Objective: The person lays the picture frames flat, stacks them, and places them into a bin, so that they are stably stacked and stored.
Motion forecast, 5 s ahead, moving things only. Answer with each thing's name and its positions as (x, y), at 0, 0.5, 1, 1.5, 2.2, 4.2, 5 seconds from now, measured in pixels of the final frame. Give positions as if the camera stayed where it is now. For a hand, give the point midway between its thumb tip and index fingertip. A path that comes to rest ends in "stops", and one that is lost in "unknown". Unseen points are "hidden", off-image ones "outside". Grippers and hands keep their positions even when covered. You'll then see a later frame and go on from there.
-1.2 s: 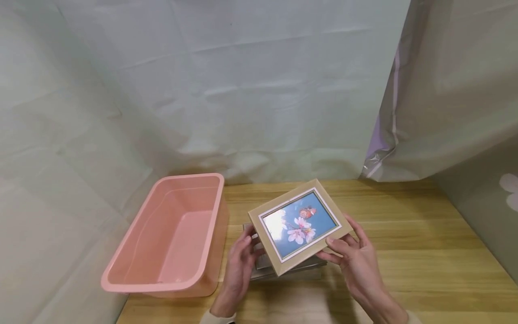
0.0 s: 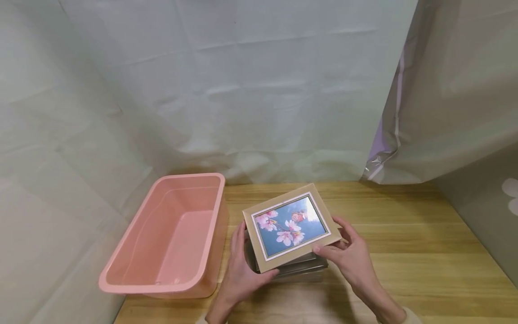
tan picture frame with blue floral print: (291, 227) (288, 229) (285, 234) stops
left hand: (252, 245) (248, 246) (249, 250) (248, 249) (249, 250) (97, 293) (111, 271)
right hand: (314, 232) (311, 239) (307, 244) (308, 246) (308, 247) (320, 249) (320, 247)

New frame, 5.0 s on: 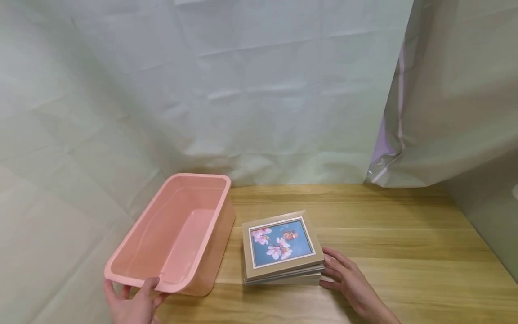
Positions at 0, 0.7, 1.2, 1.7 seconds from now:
pink plastic bin: (177, 234) (211, 193) (244, 185) (272, 181)
left hand: (125, 273) (149, 212) (182, 184) (213, 174)

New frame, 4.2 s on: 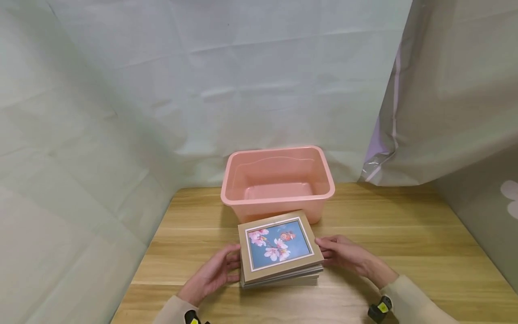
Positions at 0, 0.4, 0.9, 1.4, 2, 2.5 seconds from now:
gray picture frame with deer print: (280, 255) (281, 254) (282, 252) (286, 259) (293, 267) (294, 253)
tan picture frame with blue floral print: (279, 244) (280, 244) (279, 240) (282, 248) (290, 255) (291, 239)
white picture frame: (282, 283) (284, 282) (286, 279) (288, 288) (294, 302) (294, 294)

